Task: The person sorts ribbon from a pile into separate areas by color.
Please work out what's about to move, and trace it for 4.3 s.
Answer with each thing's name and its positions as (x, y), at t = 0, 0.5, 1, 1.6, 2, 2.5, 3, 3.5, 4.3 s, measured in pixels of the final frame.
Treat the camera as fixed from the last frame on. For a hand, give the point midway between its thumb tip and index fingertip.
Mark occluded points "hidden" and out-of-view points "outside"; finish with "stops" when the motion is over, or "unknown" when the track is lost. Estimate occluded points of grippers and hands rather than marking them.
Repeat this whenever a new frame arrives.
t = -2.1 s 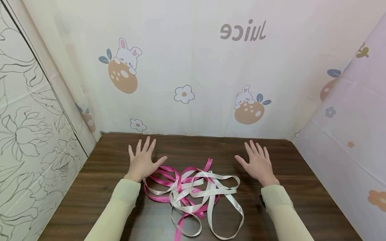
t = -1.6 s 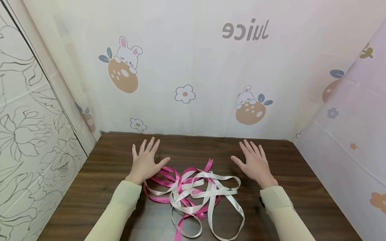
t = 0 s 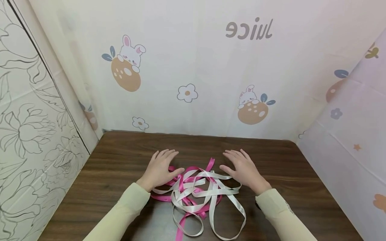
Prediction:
white satin ribbon: (207, 174) (207, 174) (207, 174) (207, 174) (205, 174) (205, 175) (207, 169) (207, 160) (204, 153)
left hand: (187, 162) (193, 169) (200, 173) (205, 181) (204, 182) (199, 182) (196, 174) (189, 165) (172, 158)
right hand: (228, 161) (224, 165) (218, 169) (215, 175) (215, 177) (220, 177) (224, 171) (230, 162) (246, 153)

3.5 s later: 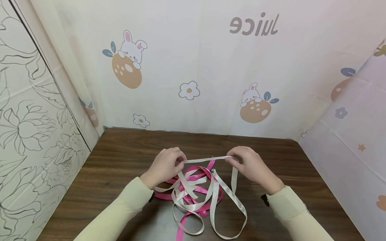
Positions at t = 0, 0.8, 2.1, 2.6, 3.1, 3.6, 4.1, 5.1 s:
white satin ribbon: (209, 159) (207, 152) (202, 148) (203, 146) (206, 141) (206, 138) (205, 139) (202, 142)
left hand: (191, 164) (173, 157) (152, 143) (146, 141) (148, 138) (151, 135) (151, 136) (153, 140)
right hand: (232, 161) (249, 153) (257, 156) (271, 154) (279, 145) (274, 143) (267, 144) (260, 147)

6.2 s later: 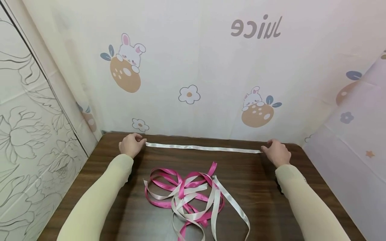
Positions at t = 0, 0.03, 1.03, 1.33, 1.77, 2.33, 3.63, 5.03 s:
white satin ribbon: (192, 217) (192, 217) (192, 217) (192, 217) (192, 217) (192, 217) (199, 214) (201, 190)
left hand: (148, 139) (149, 139) (175, 149) (184, 160) (193, 181) (200, 205) (202, 218) (194, 196)
right hand: (273, 146) (273, 146) (252, 159) (241, 169) (228, 185) (219, 202) (213, 212) (232, 188)

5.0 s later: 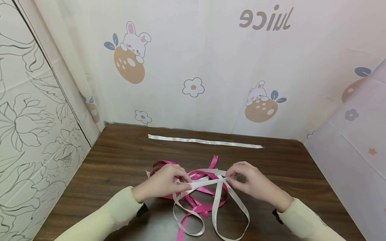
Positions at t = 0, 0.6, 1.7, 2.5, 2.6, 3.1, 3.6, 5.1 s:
white satin ribbon: (204, 183) (203, 172) (213, 163) (212, 152) (212, 151) (209, 149) stops
left hand: (197, 189) (189, 172) (163, 148) (149, 141) (148, 141) (147, 140) (151, 139) (155, 141)
right hand: (235, 182) (234, 179) (250, 176) (271, 162) (273, 159) (282, 156) (283, 153) (275, 154)

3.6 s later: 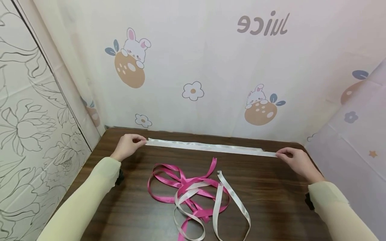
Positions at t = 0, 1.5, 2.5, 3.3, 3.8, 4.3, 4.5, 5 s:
left hand: (151, 142) (155, 144) (155, 144) (154, 141) (164, 141) (187, 152) (198, 161) (221, 189)
right hand: (283, 155) (275, 156) (275, 152) (276, 148) (270, 145) (258, 163) (255, 174) (249, 195)

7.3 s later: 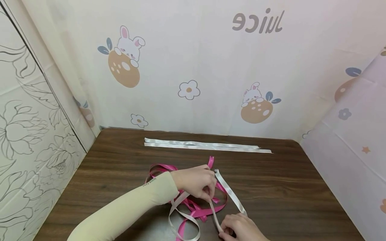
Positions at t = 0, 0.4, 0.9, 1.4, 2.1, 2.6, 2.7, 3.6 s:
white satin ribbon: (220, 230) (224, 227) (234, 211) (237, 193) (230, 178) (220, 166) (219, 164) (206, 147)
left hand: (216, 203) (213, 196) (205, 186) (196, 176) (180, 165) (164, 155) (161, 153) (150, 143)
right hand: (227, 237) (231, 234) (242, 218) (250, 202) (257, 188) (268, 176) (269, 174) (271, 152)

